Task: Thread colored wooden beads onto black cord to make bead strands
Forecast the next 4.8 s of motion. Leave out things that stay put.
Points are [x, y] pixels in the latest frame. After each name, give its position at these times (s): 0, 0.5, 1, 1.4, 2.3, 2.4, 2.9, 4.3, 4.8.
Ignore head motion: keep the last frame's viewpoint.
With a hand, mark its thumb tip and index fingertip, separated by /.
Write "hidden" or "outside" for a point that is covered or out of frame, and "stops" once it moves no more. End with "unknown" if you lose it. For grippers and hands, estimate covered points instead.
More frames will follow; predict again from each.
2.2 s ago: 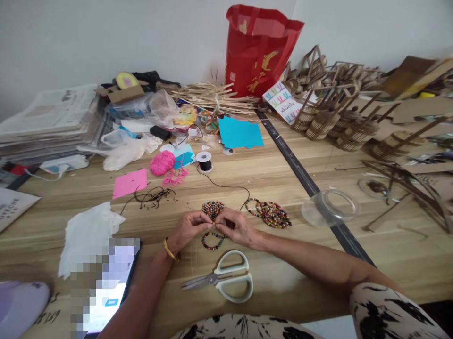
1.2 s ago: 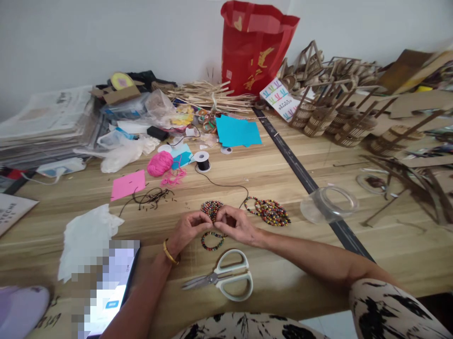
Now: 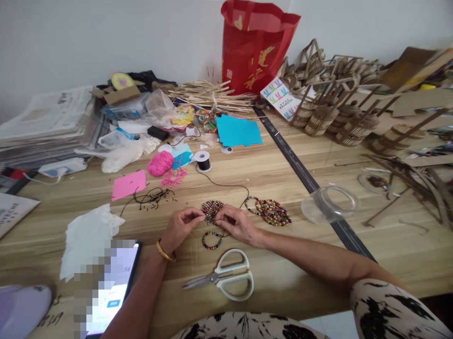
left hand: [205, 218]/[205, 219] [205, 222]/[207, 221] [206, 221]/[208, 223] [210, 220]/[209, 218] [212, 221]/[211, 218] [212, 221]/[211, 218] [212, 221]/[211, 218] [215, 223]/[214, 220] [215, 223]/[213, 223]

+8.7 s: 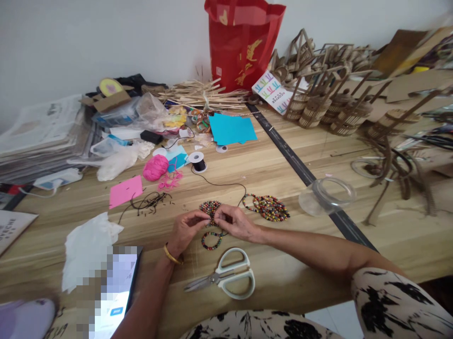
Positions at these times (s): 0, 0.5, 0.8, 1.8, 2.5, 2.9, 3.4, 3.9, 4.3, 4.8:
left hand: [210, 222]/[210, 220] [211, 222]/[210, 220] [212, 224]/[211, 221] [212, 224]/[211, 225] [211, 223]/[209, 224] [211, 222]/[209, 223] [208, 219]/[206, 221] [197, 216]/[198, 216] [201, 219]/[202, 220] [201, 218]/[202, 219]

